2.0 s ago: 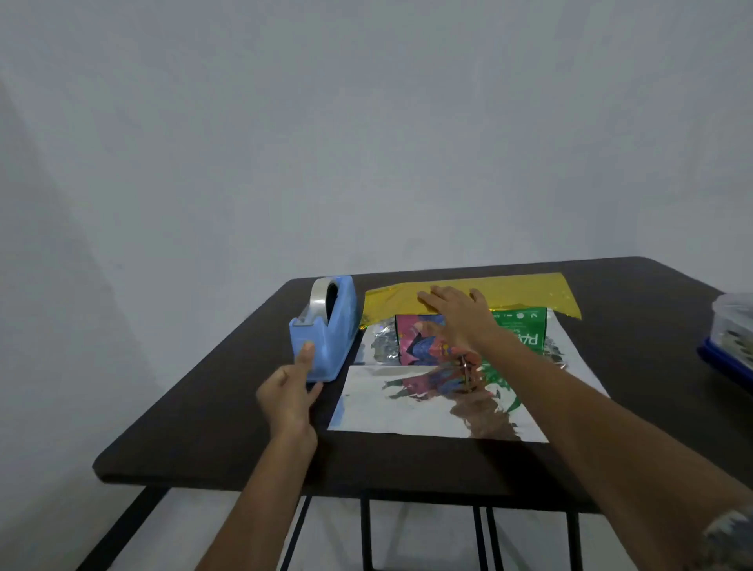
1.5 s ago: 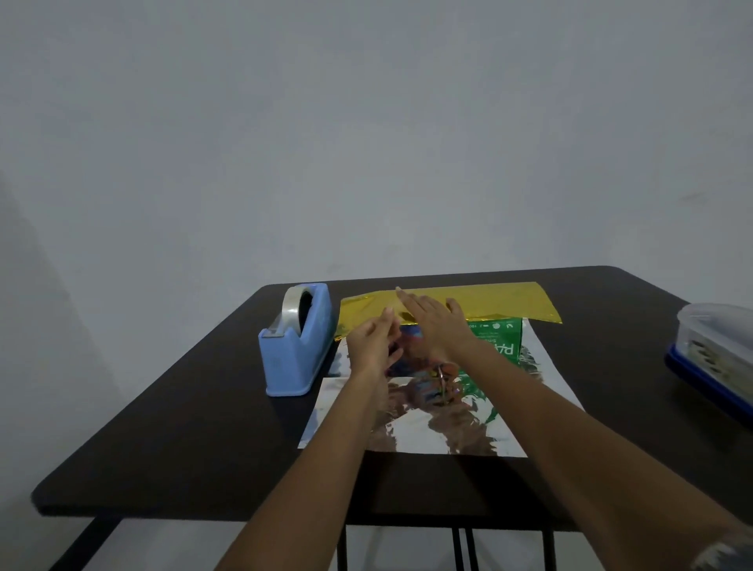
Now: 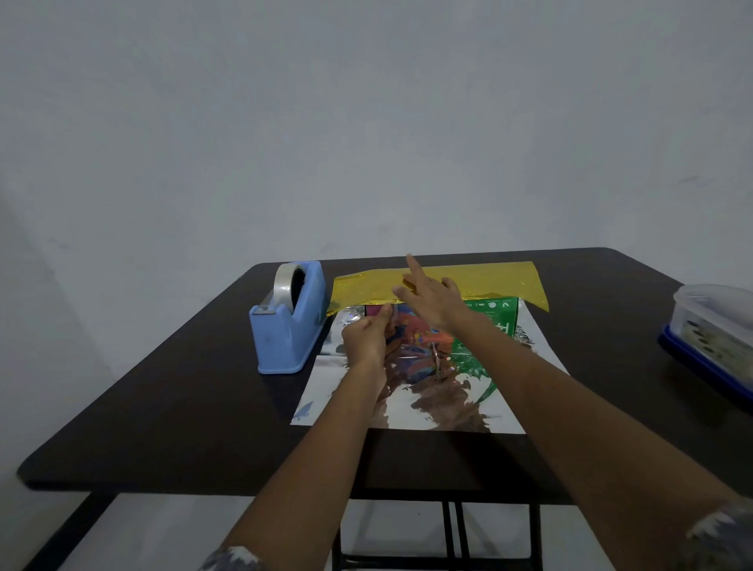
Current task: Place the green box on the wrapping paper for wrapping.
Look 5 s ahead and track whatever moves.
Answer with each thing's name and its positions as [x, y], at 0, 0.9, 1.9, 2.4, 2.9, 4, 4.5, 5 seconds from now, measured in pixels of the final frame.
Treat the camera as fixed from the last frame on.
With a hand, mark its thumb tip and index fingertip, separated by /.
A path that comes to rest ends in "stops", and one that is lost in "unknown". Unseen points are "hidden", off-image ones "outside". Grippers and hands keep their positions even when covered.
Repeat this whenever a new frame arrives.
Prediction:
left hand: [390, 307]/[396, 319] [387, 305]/[394, 319] [390, 309]/[392, 325] [387, 302]/[385, 327] [399, 323]/[380, 334] [398, 320]/[382, 338] [404, 320]/[390, 332] [281, 295]/[267, 307]
right hand: [395, 284]/[409, 251] [384, 289]/[409, 249] [384, 289]/[411, 253] [381, 290]/[410, 254] [381, 291]/[412, 252] [383, 279]/[420, 258] [389, 273]/[412, 245] [266, 320]/[271, 313]

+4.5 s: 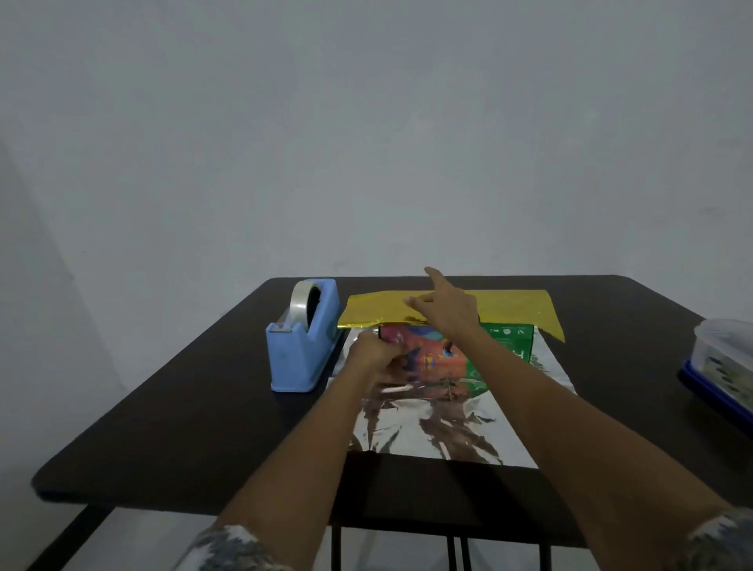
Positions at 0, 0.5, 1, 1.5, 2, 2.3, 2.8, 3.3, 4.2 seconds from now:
piece of clear tape: hidden hidden hidden hidden hidden [257, 346] [420, 310] [429, 336] [441, 300]
left hand: [418, 342]/[403, 354] [298, 313]/[283, 324] [294, 308]/[286, 314] [270, 334]/[272, 331] [276, 334]/[273, 349] [254, 343]/[254, 354] [425, 308]/[428, 320] [429, 336]/[433, 350] [460, 317]/[445, 308]
right hand: [404, 295]/[427, 267] [282, 337]/[287, 330] [282, 333]/[290, 337] [278, 328]/[289, 332] [291, 344]/[298, 323] [387, 300]/[381, 286] [469, 327]/[487, 270] [465, 335]/[503, 268] [507, 316]/[505, 300]

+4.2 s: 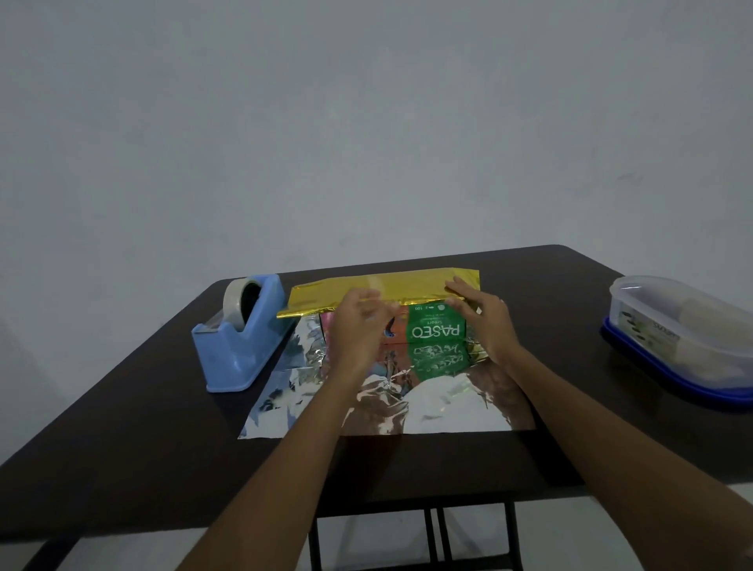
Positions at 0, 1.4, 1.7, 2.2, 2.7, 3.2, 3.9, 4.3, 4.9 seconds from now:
piece of clear tape: [375, 285] [387, 273] [384, 270] [419, 303] [418, 305] [417, 305] [419, 303] hidden hidden
left hand: [394, 300]/[381, 293] [403, 312]/[388, 283] [412, 310]/[395, 280] [421, 303]/[424, 305] [415, 306]/[416, 306] [417, 305]/[412, 310] [419, 306]/[418, 313] [418, 306]/[417, 312] [414, 306]/[410, 329]
right hand: [444, 294]/[442, 279] [424, 299]/[418, 279] [426, 296]/[416, 280] [425, 294]/[418, 281] [429, 294]/[419, 280] [435, 283]/[419, 282] [412, 281]/[420, 287] [405, 282]/[421, 289] [408, 286]/[420, 294]

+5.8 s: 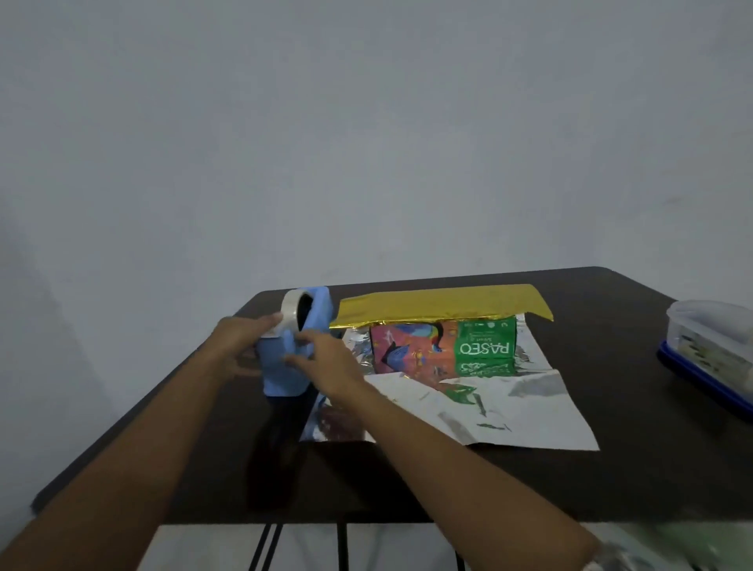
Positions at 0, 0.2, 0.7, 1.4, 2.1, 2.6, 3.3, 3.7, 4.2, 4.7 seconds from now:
left hand: [288, 321]/[277, 336] [288, 328]/[274, 340] [285, 313]/[281, 324] [274, 340]/[272, 352] [423, 319]/[425, 326] [433, 322]/[435, 324] [434, 316]/[432, 327] [429, 321]/[423, 343] [427, 328]/[421, 354] [442, 410]/[440, 409]
right hand: [281, 355]/[294, 336] [269, 348]/[286, 341] [268, 348]/[280, 342] [279, 351]/[287, 335] [442, 297]/[437, 299] [435, 295]/[436, 308] [423, 302]/[440, 304] [423, 305]/[441, 308] [421, 305]/[441, 309] [447, 333]/[462, 341]

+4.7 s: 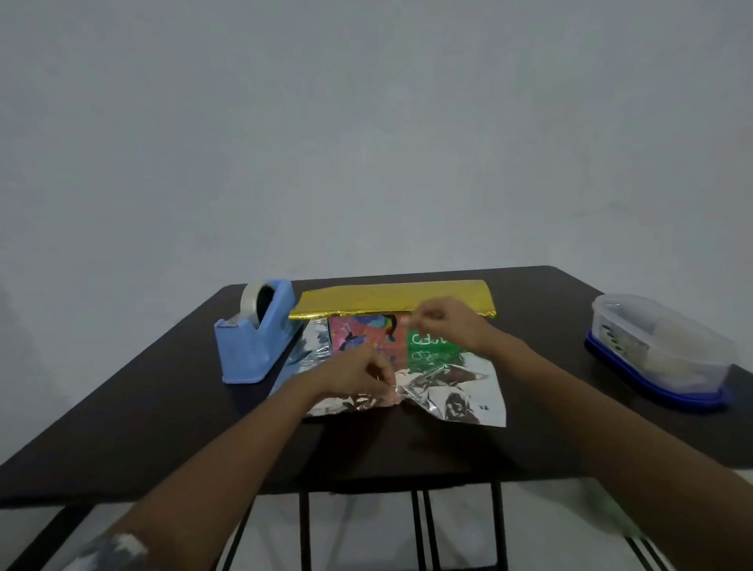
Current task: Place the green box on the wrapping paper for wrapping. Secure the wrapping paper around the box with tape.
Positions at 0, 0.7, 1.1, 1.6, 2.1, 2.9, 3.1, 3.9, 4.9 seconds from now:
gold foil wrapping paper: [391, 360] [392, 315] [390, 296] [396, 311] [371, 327] [398, 318] stops
left hand: [392, 392]/[391, 392] [315, 295]/[323, 295] [330, 266]/[331, 259] [401, 285]/[391, 286] [372, 292]/[352, 298] [386, 338]/[375, 291] [382, 327]/[377, 303] [386, 331]/[388, 289] [377, 336]/[381, 292]
right hand: [395, 321]/[410, 329] [451, 291]/[464, 300] [452, 266]/[468, 273] [452, 284]/[454, 291] [469, 268]/[465, 277] [442, 320]/[430, 295] [443, 322]/[439, 286] [390, 326]/[398, 274] [383, 326]/[392, 271]

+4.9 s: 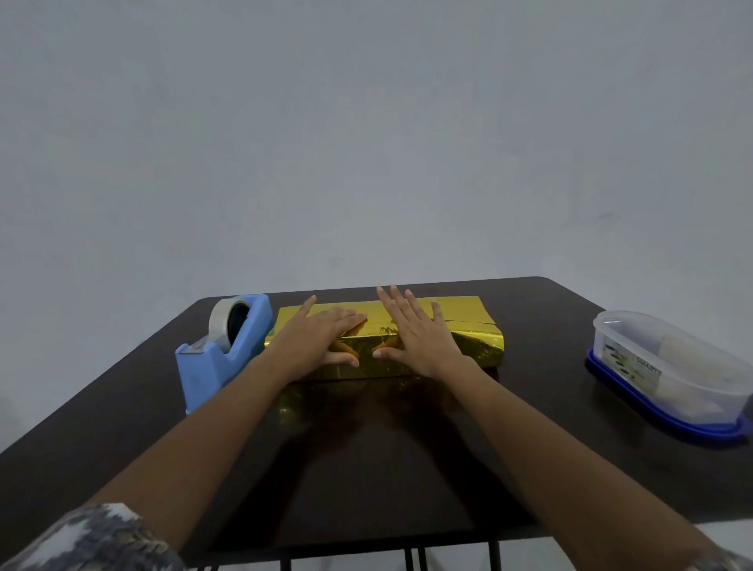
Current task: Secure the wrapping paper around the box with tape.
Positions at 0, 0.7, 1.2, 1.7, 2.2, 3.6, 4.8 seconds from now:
piece of clear tape: hidden hidden hidden hidden hidden [201, 325] [201, 341]
left hand: [362, 361]/[366, 309] [367, 357]/[361, 305] [360, 360]/[359, 306] [358, 351]/[349, 305] [209, 341]/[194, 347] [190, 330]/[179, 333] [204, 350]/[191, 371]
right hand: [369, 348]/[379, 287] [371, 348]/[373, 299] [370, 348]/[388, 283] [372, 348]/[373, 304] stops

